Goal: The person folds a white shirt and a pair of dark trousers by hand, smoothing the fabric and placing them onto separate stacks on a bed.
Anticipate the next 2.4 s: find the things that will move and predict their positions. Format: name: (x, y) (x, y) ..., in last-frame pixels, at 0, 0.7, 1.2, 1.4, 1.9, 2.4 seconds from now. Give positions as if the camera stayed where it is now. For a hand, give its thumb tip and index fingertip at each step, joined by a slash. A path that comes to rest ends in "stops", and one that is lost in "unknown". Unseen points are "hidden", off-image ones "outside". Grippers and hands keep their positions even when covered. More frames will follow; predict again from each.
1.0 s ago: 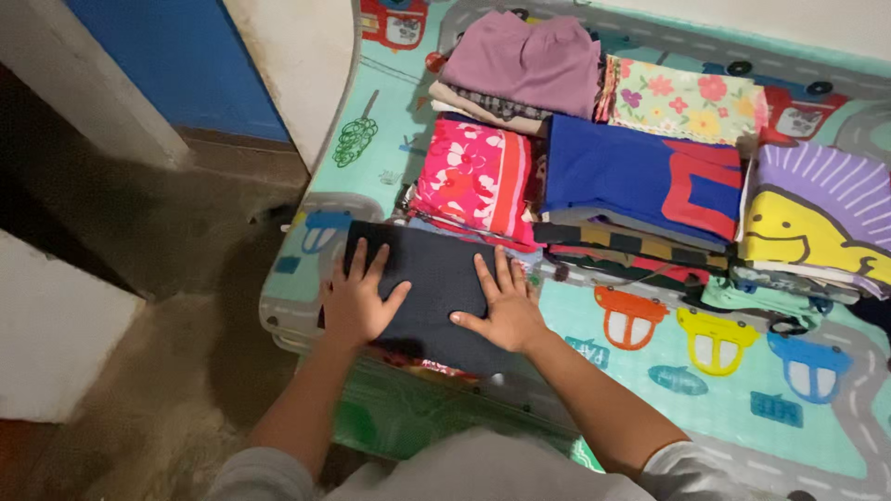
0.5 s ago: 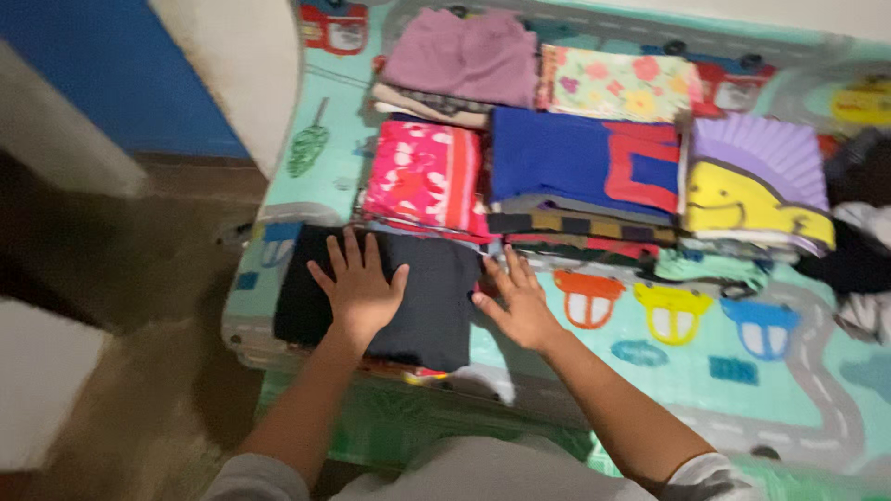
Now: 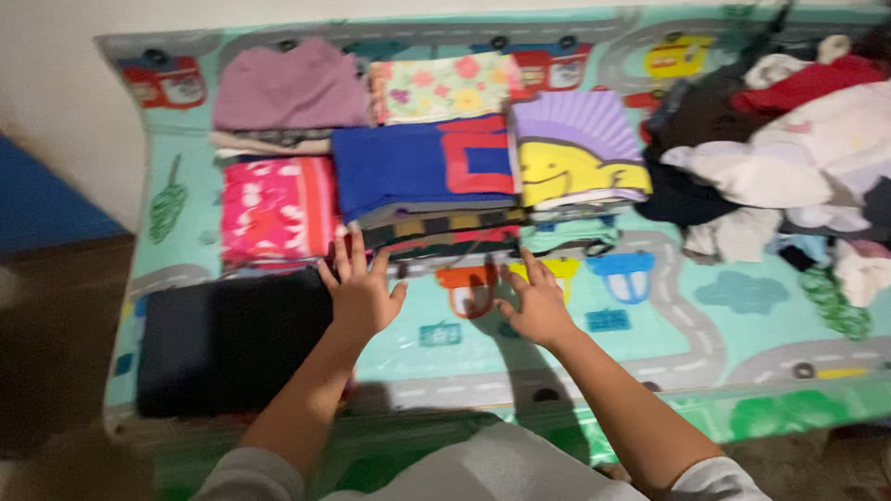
white-pink Hello Kitty shirt: (810, 150) (810, 150) (810, 150) (847, 152) (882, 187) (716, 267)
left hand: (404, 285)/(383, 250) (552, 277)/(542, 259) (613, 278)/(599, 260) (647, 282)/(636, 245) (667, 270)/(664, 257) (533, 293)/(519, 297)
right hand: (499, 306)/(506, 277) (688, 265)/(703, 233) (749, 244)/(762, 214) (720, 259)/(727, 251) (720, 285)/(715, 244) (732, 271)/(732, 261)

